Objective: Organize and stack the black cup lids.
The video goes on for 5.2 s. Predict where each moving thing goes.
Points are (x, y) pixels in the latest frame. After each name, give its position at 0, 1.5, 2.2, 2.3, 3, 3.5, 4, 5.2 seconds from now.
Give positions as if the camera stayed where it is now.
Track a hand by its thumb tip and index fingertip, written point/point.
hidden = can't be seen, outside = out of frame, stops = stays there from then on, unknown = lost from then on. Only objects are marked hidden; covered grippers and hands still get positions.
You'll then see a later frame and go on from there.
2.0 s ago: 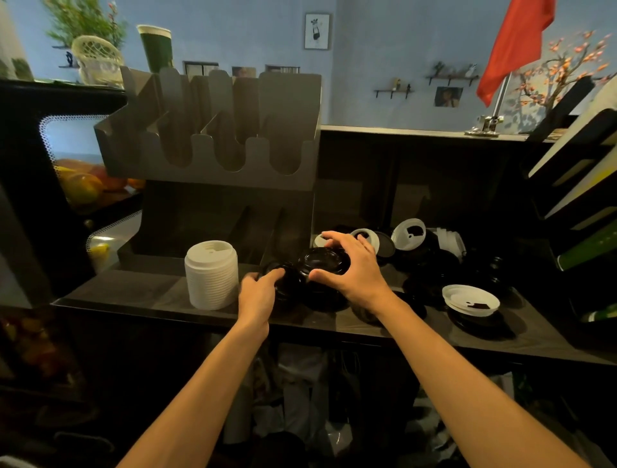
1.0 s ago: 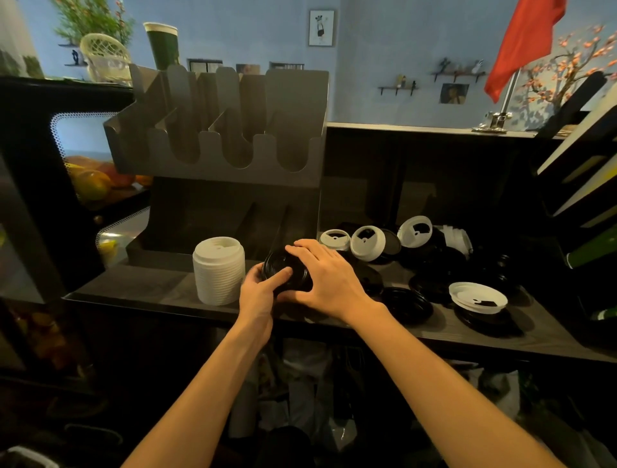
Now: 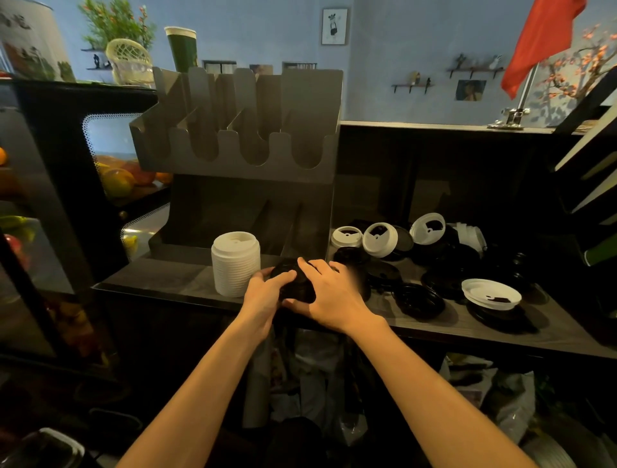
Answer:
bunch of nested black lids: hidden (368, 264) (339, 254) (335, 259) (340, 258) (364, 261) (389, 261) (405, 270)
black cup lid: (419, 300) (419, 300) (419, 300) (419, 300) (410, 299) (404, 298) (427, 272) hidden
left hand: (294, 273)/(279, 268) (345, 262)/(343, 258) (342, 255)/(335, 252) (337, 254)/(332, 252) (340, 254)/(336, 253) (365, 258)/(359, 254) (391, 259)/(387, 248) (409, 272)/(405, 261)
right hand: (285, 296)/(300, 253) (353, 282)/(372, 233) (349, 294)/(362, 268) (340, 298)/(354, 275) (368, 287)/(393, 258) (392, 301)/(409, 276) (433, 264)/(437, 255) (470, 283)/(493, 266)

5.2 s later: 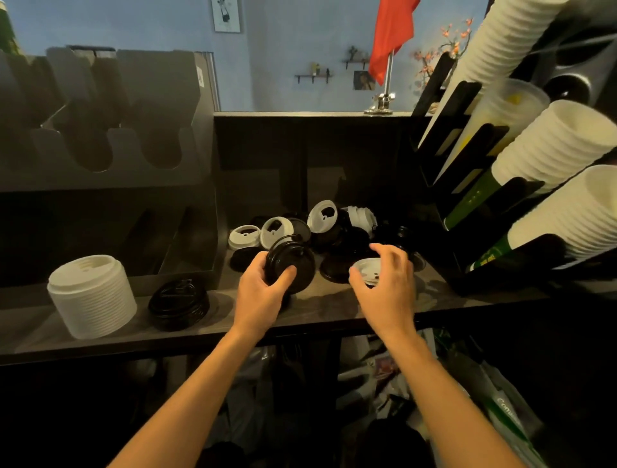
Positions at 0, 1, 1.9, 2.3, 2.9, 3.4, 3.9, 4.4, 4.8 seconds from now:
bunch of nested black lids: (290, 266) (316, 258) (322, 264) (332, 267) (334, 267) (339, 270) (319, 259) (318, 262) (316, 254)
black cup lid: hidden (366, 280) (328, 265) (335, 269) (336, 270) (341, 273) hidden hidden hidden
white cup lid: (367, 271) (355, 257) (355, 257) hidden hidden hidden (349, 257) (382, 271) (360, 275)
left hand: (294, 267)/(289, 257) (319, 255)/(315, 253) (310, 250)/(317, 253) (331, 251)/(329, 249) (327, 253)/(330, 250) (334, 257)/(333, 251) (316, 249)/(308, 245) stops
right hand: (352, 266)/(371, 246) (356, 282)/(371, 240) (340, 256)/(346, 233) (345, 260)/(346, 239) (346, 264)/(350, 245) (351, 257)/(357, 242) (339, 279)/(344, 262) (401, 257)/(404, 254) (348, 272)/(355, 251)

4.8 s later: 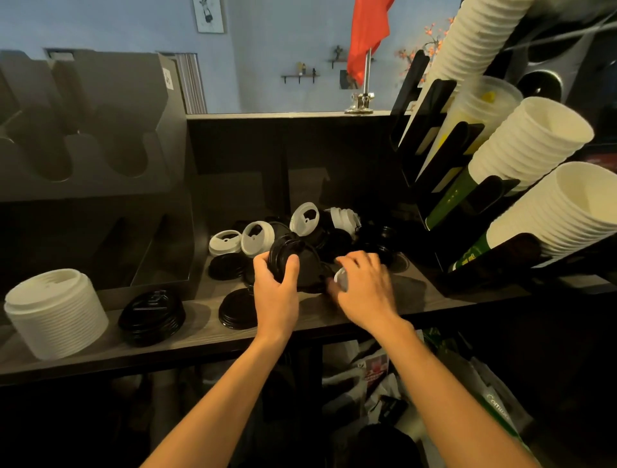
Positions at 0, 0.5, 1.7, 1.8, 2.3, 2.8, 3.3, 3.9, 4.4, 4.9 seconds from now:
bunch of nested black lids: (294, 261) (249, 263) (241, 265) (241, 269) (233, 264) (233, 267) (232, 270) (235, 260) (240, 263) (238, 265)
white cup lid: (342, 279) (356, 284) stops
black cup lid: (318, 279) (298, 257) (240, 263) (236, 268) (221, 265) (220, 269) hidden hidden hidden hidden
black cup lid: hidden hidden hidden hidden hidden hidden (276, 280) (282, 258) (273, 242) (285, 250)
left hand: (294, 254)/(282, 251) (248, 250)/(241, 247) (218, 246)/(235, 249) (212, 244)/(237, 246) (233, 257)/(228, 245) (225, 252)/(227, 248) (228, 256)/(222, 257) (233, 250)/(226, 250) (238, 251)/(233, 249) (235, 251)/(232, 252)
right hand: (329, 276)/(337, 255) (292, 274)/(311, 236) (263, 259)/(264, 236) (263, 258)/(257, 237) (244, 251)/(249, 234) (239, 252)/(244, 237) (263, 283)/(273, 275) (279, 271)/(296, 237) (276, 257)/(284, 237) (301, 240)/(303, 231)

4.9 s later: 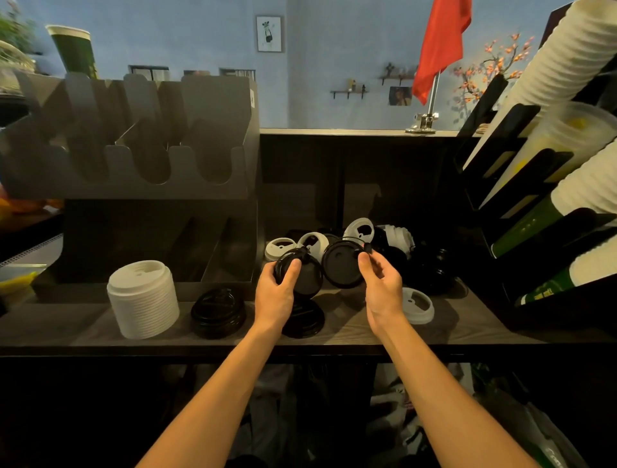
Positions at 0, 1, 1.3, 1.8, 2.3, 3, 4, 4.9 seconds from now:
bunch of nested black lids: (298, 273) (313, 272) (293, 267) (312, 294) (307, 301) (312, 299) (386, 267) (377, 263)
black cup lid: (344, 263) (317, 274) hidden hidden hidden hidden hidden hidden
left hand: (298, 259)/(292, 260) (318, 273)/(308, 258) (298, 264)/(282, 258) (308, 277)/(306, 285) (303, 281)/(297, 283) (316, 281)/(312, 275) (386, 258)/(373, 243) (382, 257)/(365, 238)
right hand: (361, 255)/(363, 247) (331, 265)/(338, 249) (298, 329)/(306, 305) (333, 264)/(326, 259) (264, 280)/(281, 276) (295, 254)/(306, 259) (419, 271)/(417, 272) (440, 262)/(435, 263)

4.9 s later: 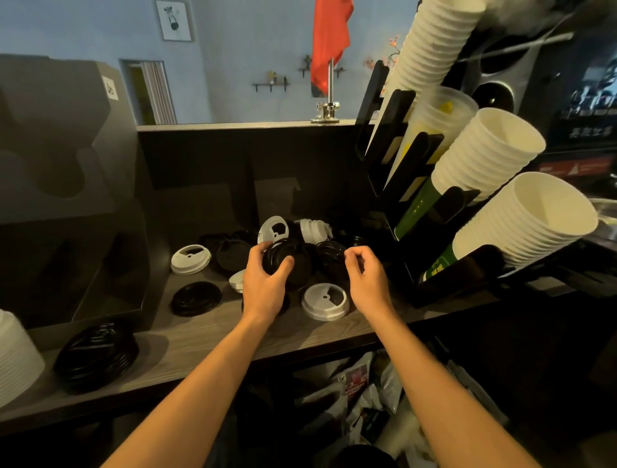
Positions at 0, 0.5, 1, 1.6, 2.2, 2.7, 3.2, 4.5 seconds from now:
bunch of nested black lids: (287, 262) (277, 255) (282, 257) (287, 259) (289, 257) (286, 256) (286, 257) (294, 255)
black cup lid: (334, 257) (321, 256) (322, 256) (333, 249) (316, 254) (309, 255) stops
left hand: (291, 256)/(272, 239) (285, 249)/(265, 236) (290, 251)/(271, 235) (288, 249)/(273, 236) (294, 249)/(280, 235) (280, 245)/(275, 233) (270, 243)/(268, 235) (285, 249)/(285, 242)
right hand: (348, 252)/(344, 254) (350, 237)/(344, 234) (321, 251)/(331, 233) (343, 240)/(338, 233) (325, 244)/(331, 240) (318, 248)/(326, 244) (320, 250)/(325, 246) (318, 248)/(319, 239)

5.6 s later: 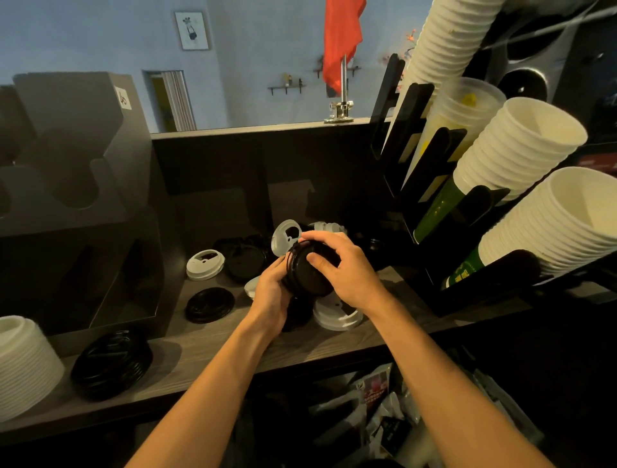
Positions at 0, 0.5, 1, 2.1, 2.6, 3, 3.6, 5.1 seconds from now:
bunch of nested black lids: (309, 269) (316, 271) (316, 251) (297, 248) (320, 255) (323, 257) (321, 258) (312, 261)
black cup lid: hidden hidden (357, 246) (348, 243) (331, 253) (326, 258) (324, 261) hidden
left hand: (291, 255)/(308, 251) (315, 261)/(316, 253) (322, 249)/(304, 231) (307, 240)/(289, 229) (307, 238)/(310, 231) (327, 253)/(318, 235) (323, 254)/(318, 235) (318, 248)/(298, 232)
right hand: (309, 255)/(303, 232) (312, 261)/(318, 239) (353, 248)/(354, 231) (354, 240)/(362, 222) (340, 245)/(337, 228) (338, 248)/(336, 231) (335, 244)/(337, 237) (364, 262)/(359, 247)

